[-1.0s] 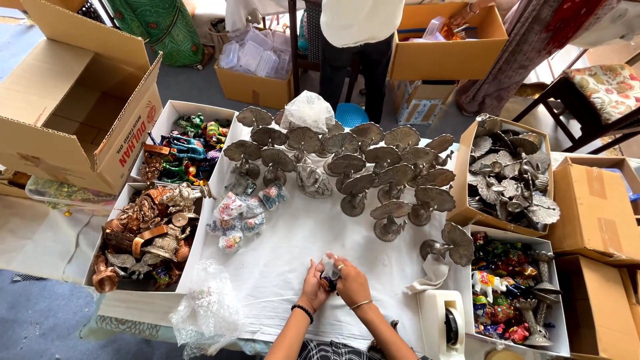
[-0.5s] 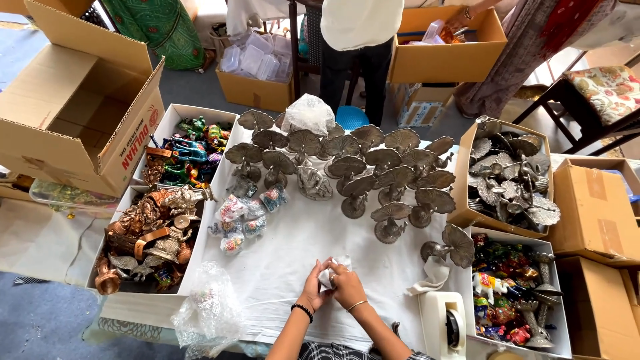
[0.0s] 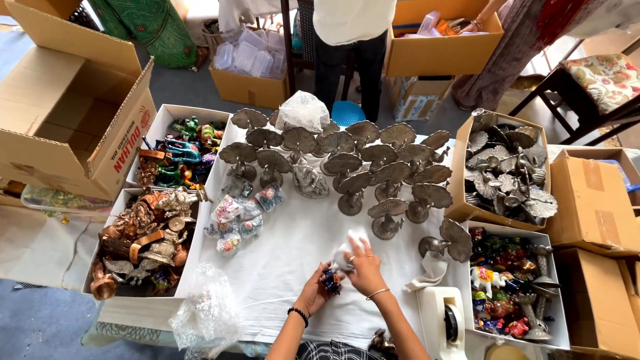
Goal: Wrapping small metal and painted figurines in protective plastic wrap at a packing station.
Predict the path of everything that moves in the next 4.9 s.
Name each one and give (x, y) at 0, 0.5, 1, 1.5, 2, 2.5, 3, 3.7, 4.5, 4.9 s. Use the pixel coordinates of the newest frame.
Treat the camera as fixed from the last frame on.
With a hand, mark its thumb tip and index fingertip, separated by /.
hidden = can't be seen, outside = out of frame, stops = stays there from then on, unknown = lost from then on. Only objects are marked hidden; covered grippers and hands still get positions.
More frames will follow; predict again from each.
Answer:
small dark blue painted figurine: (330, 280) (327, 281) (314, 289) (317, 286) (331, 285) (336, 275) (334, 274) (333, 278) (337, 273) (340, 271)
small white cloth: (349, 250) (333, 270) (314, 278) (320, 275) (320, 283) (320, 270) (321, 267) (321, 264) (345, 277) (350, 268)
left hand: (320, 262)/(335, 265) (312, 262)/(332, 263) (308, 263)/(330, 262) (312, 263)/(326, 267) (319, 265)/(328, 275) (322, 252)/(334, 265) (322, 252)/(334, 265) (327, 263)/(321, 260) (335, 283)/(344, 269) (339, 281)/(331, 273)
right hand: (344, 271)/(342, 255) (332, 282)/(324, 262) (321, 290)/(316, 265) (324, 292)/(316, 273) (325, 289)/(328, 275) (337, 281)/(339, 267) (331, 286)/(336, 267) (341, 276)/(340, 270) (343, 289)/(346, 279) (350, 277)/(352, 275)

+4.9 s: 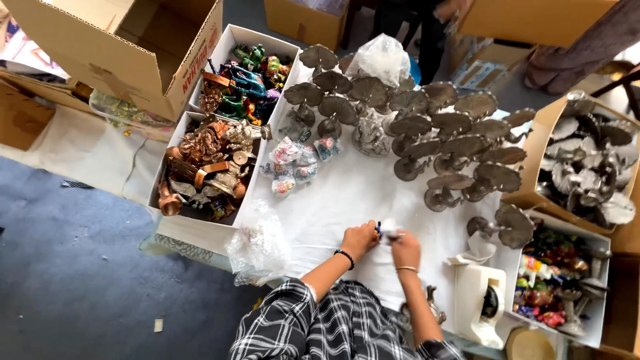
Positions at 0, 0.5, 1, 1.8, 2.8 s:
small white cloth: (390, 229) (404, 218) (381, 229) (366, 228) (363, 237)
right hand: (389, 237)/(390, 237) (396, 226)/(396, 227) (378, 237)/(383, 224) (373, 239)/(371, 229) (366, 244)/(366, 238)

